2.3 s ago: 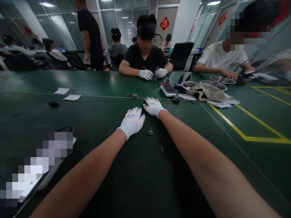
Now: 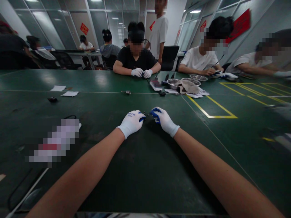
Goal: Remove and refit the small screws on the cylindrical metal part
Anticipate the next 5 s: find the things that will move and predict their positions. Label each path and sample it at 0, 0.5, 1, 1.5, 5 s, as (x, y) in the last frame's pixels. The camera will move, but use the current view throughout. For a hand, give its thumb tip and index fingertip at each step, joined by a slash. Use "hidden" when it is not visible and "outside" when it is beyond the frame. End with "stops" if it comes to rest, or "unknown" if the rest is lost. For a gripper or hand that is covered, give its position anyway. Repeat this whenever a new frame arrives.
black cylindrical housing with metal rim and shaft: hidden hidden hidden (207, 107) (211, 97)
left hand: (143, 120)/(145, 118) (140, 114)/(143, 111) stops
right hand: (152, 113)/(151, 113) (145, 120)/(143, 118) (158, 118)/(157, 118) (151, 116)/(149, 113) (205, 97)/(214, 92)

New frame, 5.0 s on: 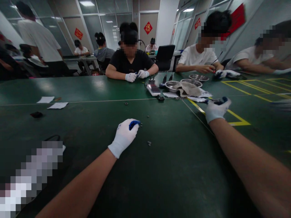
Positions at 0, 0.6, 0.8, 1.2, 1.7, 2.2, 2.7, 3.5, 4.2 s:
black cylindrical housing with metal rim and shaft: (217, 102) (153, 136) (157, 134) (164, 127) (157, 134) (165, 125) (164, 121) (167, 127) (170, 133)
small black cap piece: hidden (143, 129) (144, 129) (136, 126) (141, 126) (138, 101) stops
left hand: (137, 124)/(138, 122) (144, 131)/(145, 123) (139, 124)/(140, 131) (137, 125)/(137, 122) (143, 122)/(140, 119) (137, 101)/(137, 99) (126, 95)/(124, 92) (148, 119)/(153, 118) (141, 132)/(140, 130)
right hand: (208, 101)/(219, 94) (151, 123)/(154, 116) (152, 123)/(156, 116) (159, 120)/(163, 112) (152, 121)/(154, 117) (162, 118)/(163, 117) (161, 118)/(161, 117) (164, 118)/(162, 117) (160, 120)/(164, 117)

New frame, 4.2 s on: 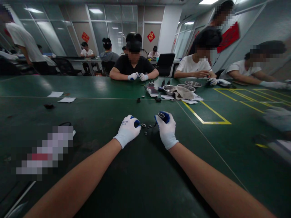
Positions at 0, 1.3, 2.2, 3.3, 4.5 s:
black cylindrical housing with metal rim and shaft: (161, 117) (153, 126) (155, 123) (153, 124) (152, 124)
left hand: (140, 126)/(139, 124) (152, 127)/(151, 128) (141, 120)/(144, 117) (144, 120)/(145, 118) (150, 123)/(150, 125)
right hand: (156, 115)/(160, 114) (147, 129)/(147, 126) (151, 125)/(151, 121) (149, 126)/(149, 123) (147, 127)/(147, 122)

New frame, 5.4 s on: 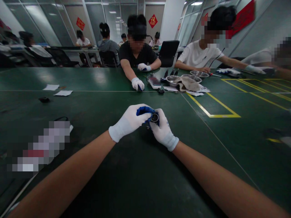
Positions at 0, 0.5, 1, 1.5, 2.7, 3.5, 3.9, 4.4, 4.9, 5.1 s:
black cylindrical housing with metal rim and shaft: (155, 117) (155, 118) (154, 118) (157, 116) (155, 117) (153, 116) (153, 115) (153, 115) (135, 104) (131, 109)
left hand: (151, 115)/(154, 112) (153, 119)/(154, 118) (153, 118)/(152, 118) (140, 119)/(141, 116) (155, 118)/(154, 121) (152, 118)/(151, 118) (151, 116)/(150, 116) (154, 122)/(151, 108) (138, 107)/(135, 99) (132, 112)/(133, 104)
right hand: (149, 121)/(152, 117) (149, 121)/(151, 117) (148, 122)/(149, 118) (151, 118)/(153, 115) (149, 121)/(151, 117) (148, 122)/(149, 116) (149, 121)/(149, 113) (150, 122)/(153, 111) (154, 118)/(152, 108) (150, 119)/(148, 114)

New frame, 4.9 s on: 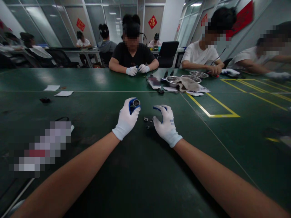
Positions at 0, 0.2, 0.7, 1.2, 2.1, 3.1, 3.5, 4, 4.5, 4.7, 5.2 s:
black cylindrical housing with metal rim and shaft: (135, 104) (132, 109) (135, 111) (134, 111) (135, 111) (136, 111) (143, 119) (144, 119) (148, 121) (150, 120) (147, 117)
small round metal ring: (146, 119) (146, 119) (146, 121) hidden hidden hidden (232, 118) stops
left hand: (138, 108)/(135, 99) (132, 112)/(133, 104) (135, 115)/(136, 105) (133, 114)/(135, 108) (134, 114)/(135, 108) (135, 114)/(137, 106) (142, 119)/(146, 115) (144, 119)/(143, 117) (147, 122)/(146, 118) (147, 121)/(147, 117) (143, 119)/(145, 115)
right hand: (154, 118)/(152, 108) (151, 119)/(149, 114) (147, 121)/(145, 119) (170, 110)/(169, 111) (158, 117)/(156, 116) unknown

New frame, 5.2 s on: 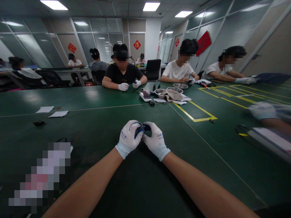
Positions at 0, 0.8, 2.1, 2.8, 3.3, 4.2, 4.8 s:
right hand: (143, 133)/(142, 126) (143, 134)/(141, 130) stops

